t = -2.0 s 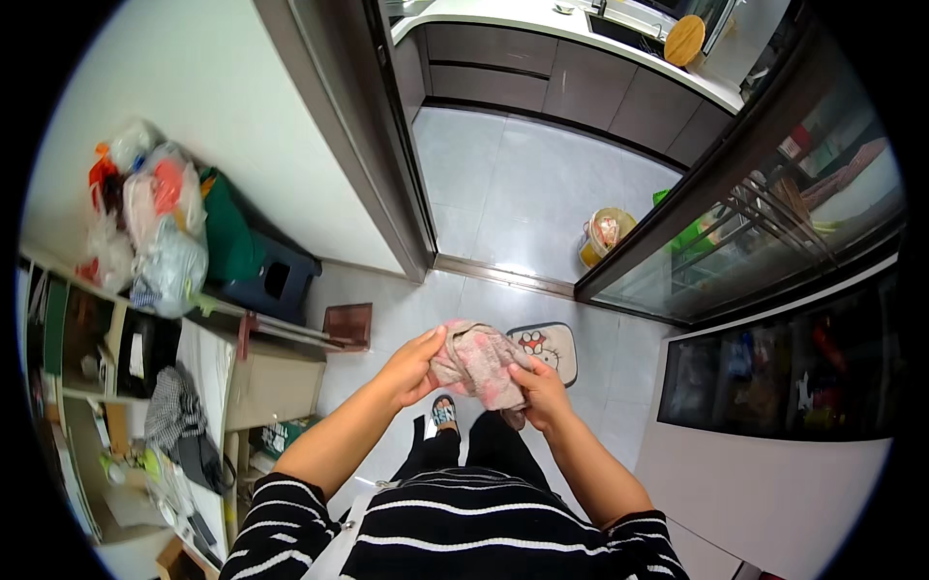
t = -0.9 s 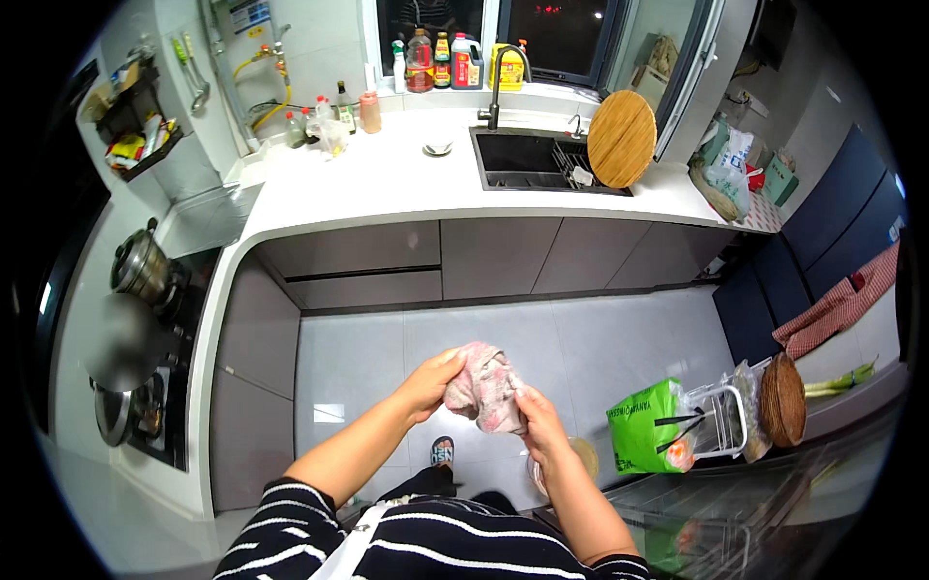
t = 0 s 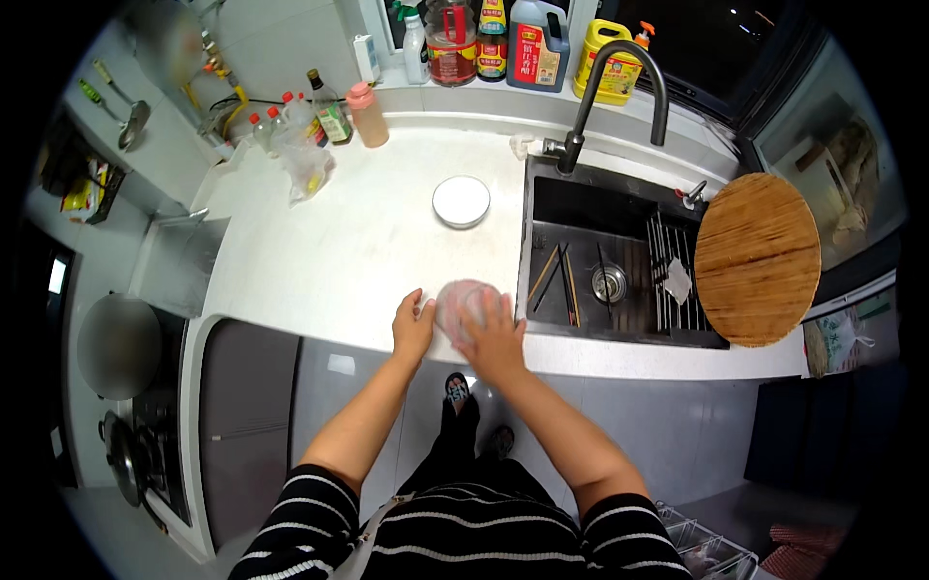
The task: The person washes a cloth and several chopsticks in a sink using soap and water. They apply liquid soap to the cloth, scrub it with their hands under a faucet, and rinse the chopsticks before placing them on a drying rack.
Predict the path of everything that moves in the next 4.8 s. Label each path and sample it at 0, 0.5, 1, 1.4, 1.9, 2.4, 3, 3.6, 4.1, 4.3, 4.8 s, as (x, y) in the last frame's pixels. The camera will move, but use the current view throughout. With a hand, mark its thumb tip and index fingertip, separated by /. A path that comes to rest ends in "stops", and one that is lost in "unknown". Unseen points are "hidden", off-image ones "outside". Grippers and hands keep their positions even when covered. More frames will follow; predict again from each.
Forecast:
pink and grey cloth: (464, 309) (487, 240) (516, 196) (587, 180) (600, 256) (600, 261) (601, 249) (594, 247) (582, 274) (572, 270) (566, 263)
small white bowl: (462, 202) (462, 204) (444, 174) stops
bunch of chopsticks: (563, 283) (563, 283) (563, 283) (563, 283) (563, 283) (563, 283) (563, 283) (563, 283) (563, 283) (570, 280) (586, 272)
left hand: (432, 303)/(418, 291) (452, 220)/(453, 226) (433, 194)/(435, 207) (533, 190)/(531, 168) (545, 175)/(541, 156) (593, 254)/(591, 256) (606, 227)/(608, 231) (569, 232)/(561, 240) (578, 266)/(581, 259) (568, 263)/(569, 253) (566, 263)/(564, 252)
right hand: (460, 344)/(461, 308) (486, 263)/(482, 240) (527, 213)/(518, 200) (585, 199)/(579, 185) (607, 243)/(600, 244) (602, 260)/(600, 255) (601, 265)/(607, 247) (616, 253)/(617, 242) (599, 283)/(606, 277) (559, 297)/(573, 286) (535, 277)/(543, 274)

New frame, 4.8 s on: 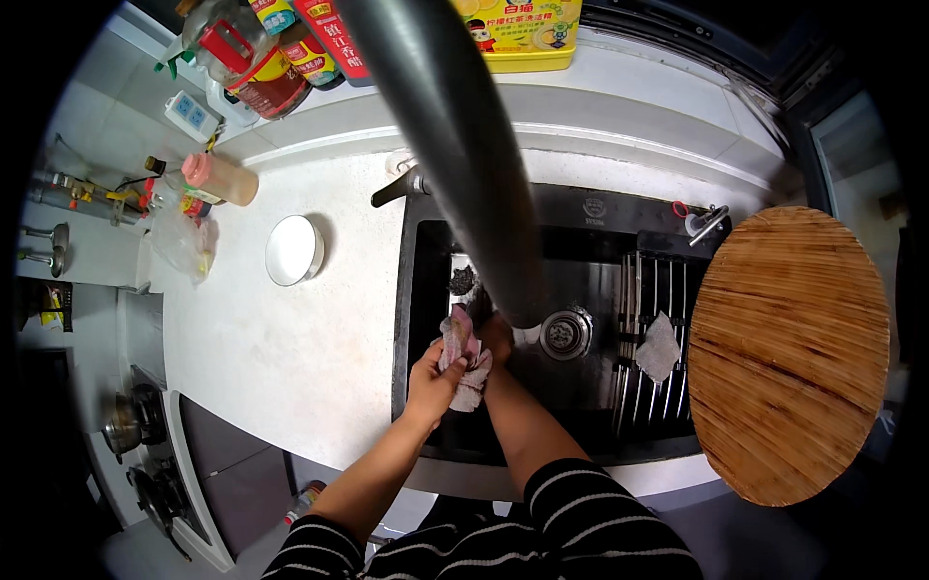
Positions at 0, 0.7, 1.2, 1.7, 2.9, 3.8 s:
pink and grey cloth: (464, 358) (495, 374) (494, 407) hidden (529, 359) (531, 365)
bunch of chopsticks: (518, 347) (542, 341) (389, 287) (351, 320) stops
left hand: (464, 359)/(465, 337) (503, 368)/(505, 353) (496, 378)/(496, 367) (500, 383)/(512, 369) (500, 321)/(535, 325) (516, 339)/(525, 343)
right hand: (464, 326)/(478, 316) (534, 353)/(537, 344) (379, 288)/(389, 291) (338, 308)/(359, 305) (546, 349)/(553, 345) (539, 328)/(534, 335)

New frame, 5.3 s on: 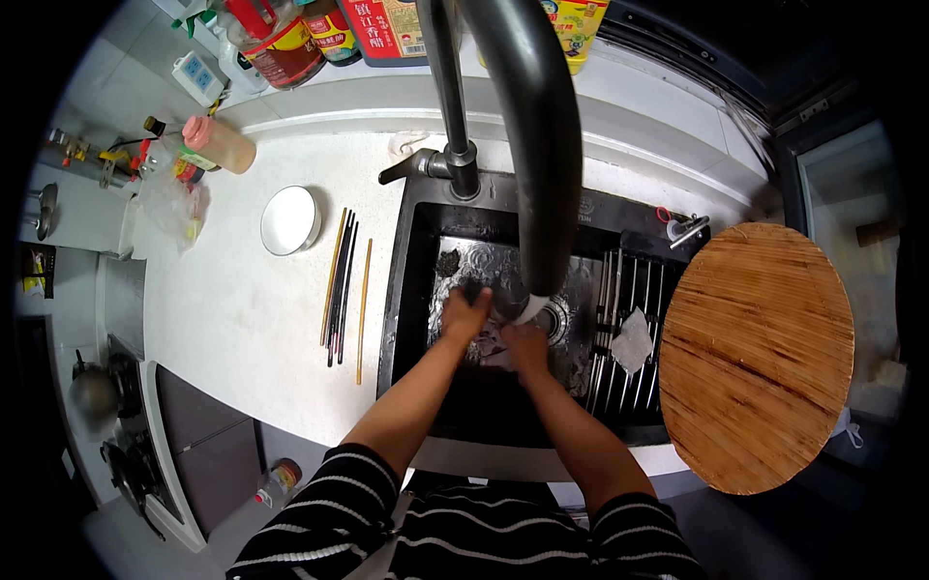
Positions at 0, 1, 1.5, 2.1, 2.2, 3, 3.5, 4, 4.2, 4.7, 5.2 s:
pink and grey cloth: (495, 349) (510, 352) (515, 372) (522, 375) (522, 375) (553, 381) (525, 361) (545, 342) (553, 330) (539, 329) (621, 271)
steel wool scrubber: (449, 262) (504, 322) (495, 315) (501, 323) (504, 318) (632, 279) stops
left hand: (486, 296)/(461, 288) (511, 309)/(519, 311) (509, 314)/(508, 309) (510, 311)/(509, 307) (513, 306)/(513, 302) (585, 285)/(592, 287) (501, 313)/(498, 305) (479, 276)/(505, 288) (472, 237)/(455, 237) (423, 217)/(401, 204) (541, 148)/(578, 149)
right hand: (506, 331)/(508, 333) (512, 333)/(526, 311) (512, 352)/(523, 326) (519, 357)/(526, 341) (518, 357)/(525, 342) (559, 356)/(557, 354) (530, 331)/(529, 329) (548, 322)/(550, 312) (555, 313)/(559, 296) (542, 310)/(547, 294) (637, 218)/(623, 192)

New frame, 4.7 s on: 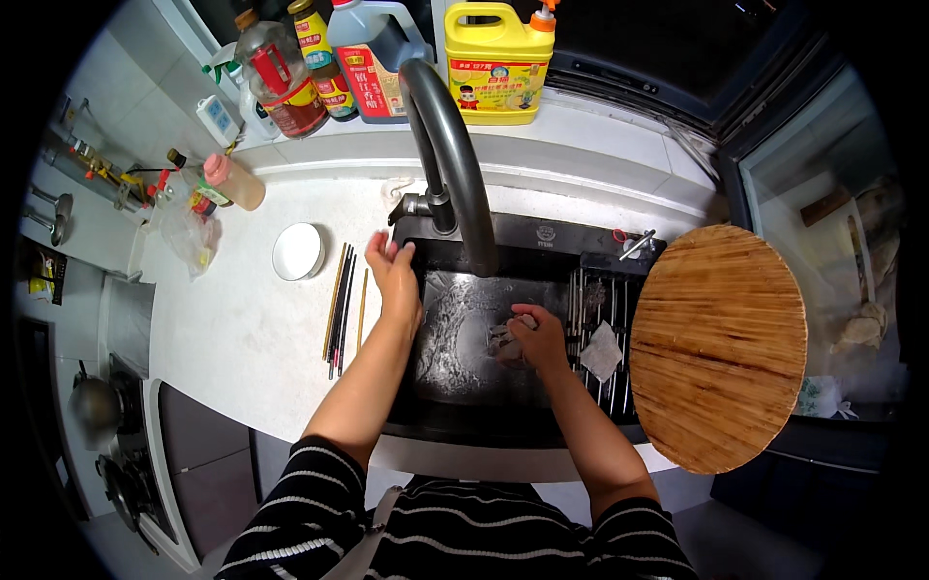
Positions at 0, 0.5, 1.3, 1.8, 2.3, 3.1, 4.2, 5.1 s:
pink and grey cloth: (511, 339) (559, 271) (503, 313) (499, 333) (614, 113) (584, 48) (513, 347) (477, 344)
left hand: (408, 247)/(390, 237) (494, 184)/(525, 182) (494, 297)/(510, 300) (489, 301)/(504, 309) (493, 90)/(539, 82) (489, 32)/(537, 30) (512, 368)/(518, 318) (443, 311)/(460, 312)
right hand: (512, 323)/(516, 309) (567, 227)/(556, 210) (495, 301)/(500, 298) (499, 310)/(509, 297) (597, 78)/(589, 36) (583, 18)/outside (520, 306)/(498, 299) (498, 355)/(507, 343)

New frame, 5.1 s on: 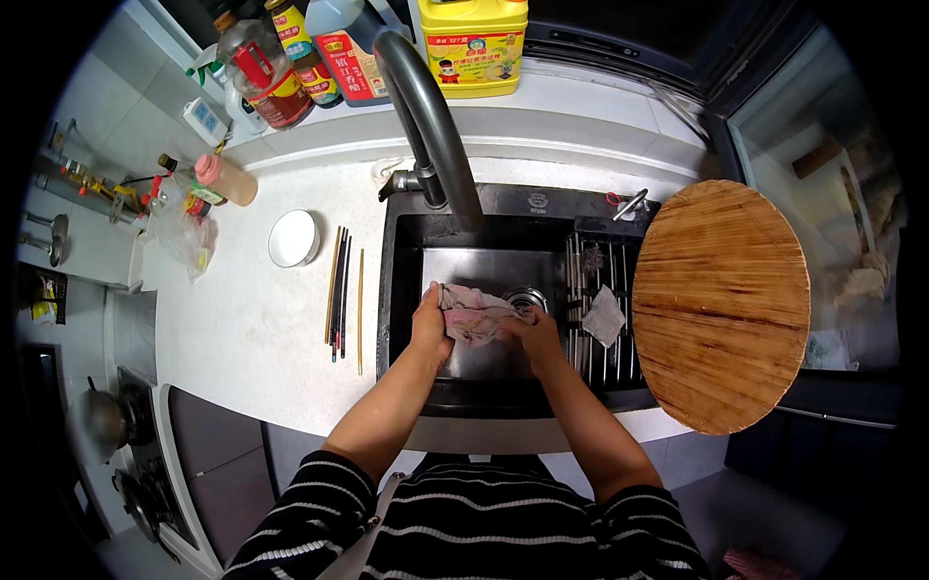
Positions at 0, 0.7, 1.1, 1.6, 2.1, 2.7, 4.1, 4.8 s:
pink and grey cloth: (478, 315) (489, 352) (470, 346) (488, 341) (468, 356) (463, 347) (469, 341) (474, 347)
left hand: (442, 284)/(459, 284) (481, 320)/(495, 323) (467, 313)/(485, 322) (480, 310)/(490, 317) (453, 307)/(493, 329) (464, 314)/(484, 319) (456, 304)/(486, 316) (468, 313)/(487, 323)
right hand: (500, 324)/(507, 311) (489, 323)/(494, 325) (468, 343)/(476, 347) (504, 310)/(503, 313) (471, 355)/(469, 323) (464, 329)/(477, 328) (467, 331)/(477, 313) (469, 329)/(483, 331)

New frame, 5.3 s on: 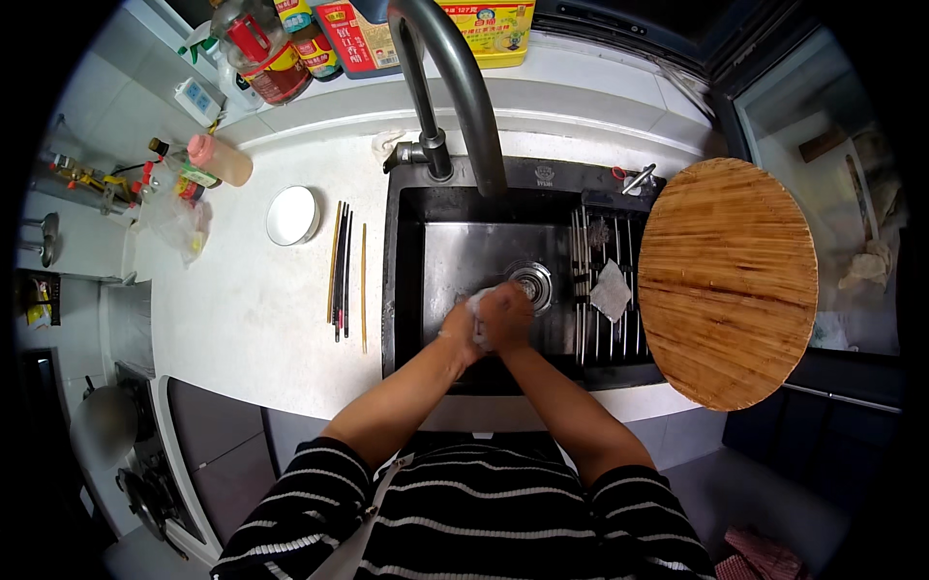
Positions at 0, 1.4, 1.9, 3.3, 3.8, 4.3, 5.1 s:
pink and grey cloth: (479, 318) (505, 293) (485, 293) (468, 308) (496, 304) (474, 300) (488, 294)
left hand: (484, 289)/(497, 297) (475, 322)/(483, 308) (391, 271)/(405, 267) (401, 262)/(415, 265) (456, 266)/(494, 272) (458, 282)/(485, 284) (474, 286)/(489, 289)
right hand: (482, 305)/(491, 302) (532, 272)/(526, 267) (574, 261)/(564, 258) (542, 283)/(512, 286) (513, 293)/(512, 298) (466, 308)/(479, 305) (483, 304)/(490, 313)

